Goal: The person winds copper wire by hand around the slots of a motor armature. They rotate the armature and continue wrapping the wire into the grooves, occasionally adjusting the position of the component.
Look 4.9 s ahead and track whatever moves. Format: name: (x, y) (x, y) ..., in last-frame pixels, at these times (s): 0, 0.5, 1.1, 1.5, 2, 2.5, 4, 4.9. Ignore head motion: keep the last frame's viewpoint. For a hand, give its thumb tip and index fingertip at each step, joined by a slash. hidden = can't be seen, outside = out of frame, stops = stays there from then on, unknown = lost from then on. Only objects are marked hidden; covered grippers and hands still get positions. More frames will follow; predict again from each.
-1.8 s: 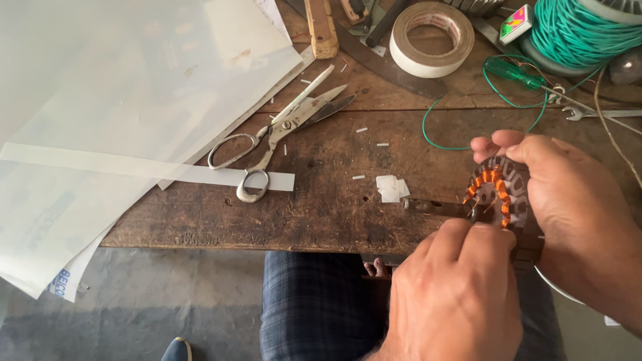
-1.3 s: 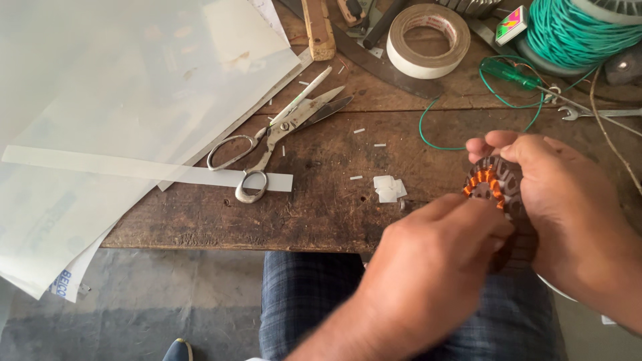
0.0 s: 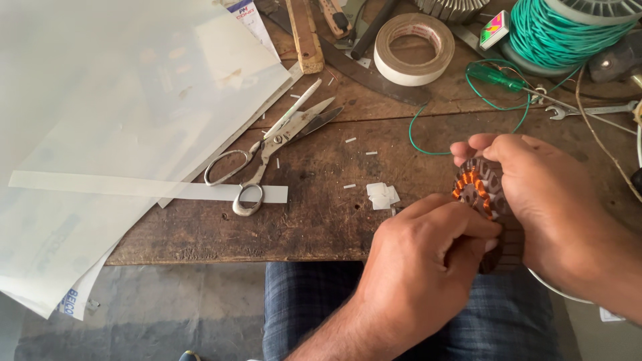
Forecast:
motor armature with copper windings: (485, 209) (481, 204) (482, 215) (478, 220) (485, 221) (486, 221) (498, 200) (498, 198)
left hand: (484, 242)/(489, 231) (477, 231)/(483, 214) (468, 240)/(472, 228) (469, 240)/(470, 228) (484, 236)/(498, 194) (475, 229)/(499, 194) (513, 215)/(508, 128) (514, 204)/(511, 137)
right hand: (491, 151)/(476, 149) (470, 135)/(451, 140) (478, 180)/(468, 187) (478, 180)/(472, 184) (474, 177)/(467, 182) (475, 177)/(468, 182) (526, 179)/(486, 183) (528, 181)/(498, 188)

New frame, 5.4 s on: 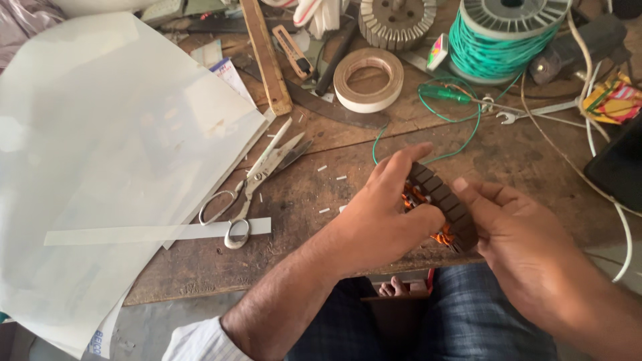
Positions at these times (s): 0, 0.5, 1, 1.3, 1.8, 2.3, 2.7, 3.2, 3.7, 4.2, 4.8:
motor armature with copper windings: (438, 208) (424, 209) (432, 230) (425, 225) (426, 217) (426, 219) (435, 219) (434, 220) (437, 219) (422, 218) (418, 215)
small white insulation paper piece: hidden hidden hidden hidden hidden hidden hidden (351, 256) (387, 245) (413, 237) hidden
left hand: (435, 219)/(422, 143) (396, 233)/(384, 236) (385, 227)/(380, 223) (369, 222)/(359, 196) (412, 246)/(412, 242) (414, 238)/(418, 245) (323, 253)/(316, 231) (358, 288)/(354, 254) (387, 260)/(381, 241) (408, 250)/(402, 230) (410, 256)/(403, 239)
right hand: (464, 181)/(444, 195) (460, 176)/(437, 184) (444, 149)/(430, 165) (424, 159)/(414, 167) (425, 166)/(417, 163) (431, 173)/(416, 166) (423, 164)/(415, 160) (425, 165)/(414, 163) stops

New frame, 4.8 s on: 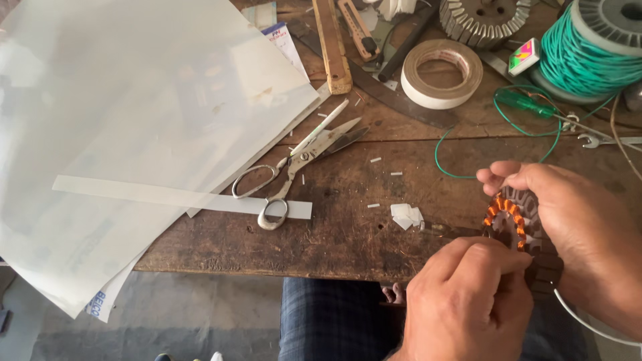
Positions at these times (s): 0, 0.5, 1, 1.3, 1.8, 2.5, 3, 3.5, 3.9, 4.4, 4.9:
motor armature with copper windings: (513, 231) (515, 229) (514, 233) (513, 228) (514, 230) (514, 228) (514, 237) (512, 230) (509, 225) (508, 248) (507, 255)
left hand: (513, 276)/(515, 256) (511, 281)/(522, 262) (509, 280)/(514, 262) (518, 291)/(513, 275) (519, 279)/(524, 265) (514, 280)/(522, 270) (512, 284)/(520, 274) (503, 275)/(511, 266) (497, 261)/(512, 235) (500, 278)/(507, 273) (515, 272)/(530, 239)
right hand: (516, 180)/(494, 173) (515, 176)/(495, 173) (519, 179)/(499, 174) (513, 184)/(496, 175) (515, 178)/(494, 177) (516, 180)/(496, 179) (517, 179)/(498, 177) (503, 179)/(483, 173) (533, 190)/(505, 195) (504, 206)/(496, 210) (501, 205)/(492, 208)

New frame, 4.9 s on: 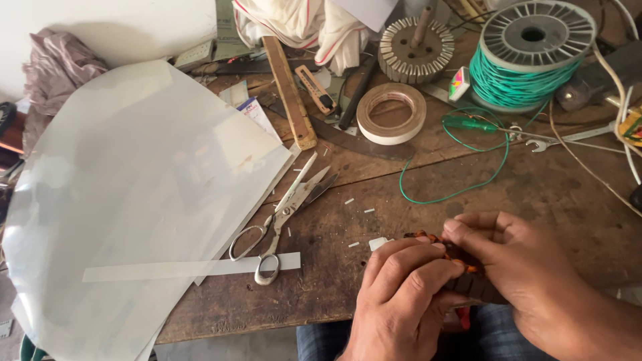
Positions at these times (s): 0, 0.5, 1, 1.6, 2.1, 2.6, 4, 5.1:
motor armature with copper windings: (463, 276) (471, 276) (474, 274) (480, 266) (474, 251) (478, 248) (466, 246) (480, 284)
left hand: (459, 294)/(457, 264) (460, 286)/(462, 254) (462, 288)/(462, 257) (470, 281)/(464, 230) (476, 279)/(442, 195) (493, 261)/(454, 195) (449, 278)/(422, 280) (441, 285)/(424, 283)
right hand: (459, 225)/(456, 228) (458, 223)/(458, 227) (459, 220)/(458, 225) (468, 214)/(457, 228) (507, 233)/(487, 235) (507, 227)/(479, 228) (498, 228)/(481, 234) (492, 186)/(478, 196)

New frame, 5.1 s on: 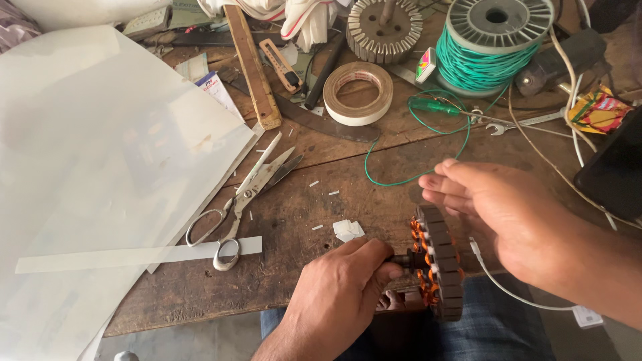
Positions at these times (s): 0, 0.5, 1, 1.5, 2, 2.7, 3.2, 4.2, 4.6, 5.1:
motor armature with copper windings: (435, 263) (430, 261) (444, 236) (437, 239) (435, 251) (428, 251) stops
small white insulation paper piece: hidden hidden hidden (348, 286) (395, 284) hidden hidden hidden hidden hidden
left hand: (398, 265)/(383, 264) (397, 259)/(386, 253) (333, 271)/(331, 243) (353, 307)/(355, 280) (379, 283)/(385, 268) (429, 282)/(422, 282) (429, 276)/(421, 285) (406, 295)/(404, 273) (411, 294)/(404, 281) (419, 293)/(416, 276)
right hand: (451, 166)/(439, 177) (416, 184)/(408, 193) (442, 171)/(429, 174) (412, 163)/(408, 182) (427, 190)/(420, 188) (434, 197)/(425, 193) (437, 196)/(428, 195) (427, 190)/(416, 184) stops

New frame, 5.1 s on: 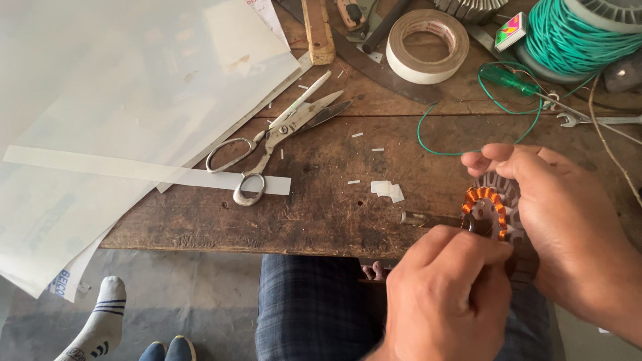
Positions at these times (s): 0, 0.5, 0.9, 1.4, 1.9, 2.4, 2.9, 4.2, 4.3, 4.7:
left hand: (494, 265)/(502, 247) (489, 266)/(498, 251) (493, 274)/(494, 259) (490, 273)/(488, 263) (473, 265)/(475, 244) (491, 267)/(481, 261) (491, 261)/(480, 258) (492, 262)/(485, 263) (487, 261)/(480, 260) (492, 251)/(479, 253)

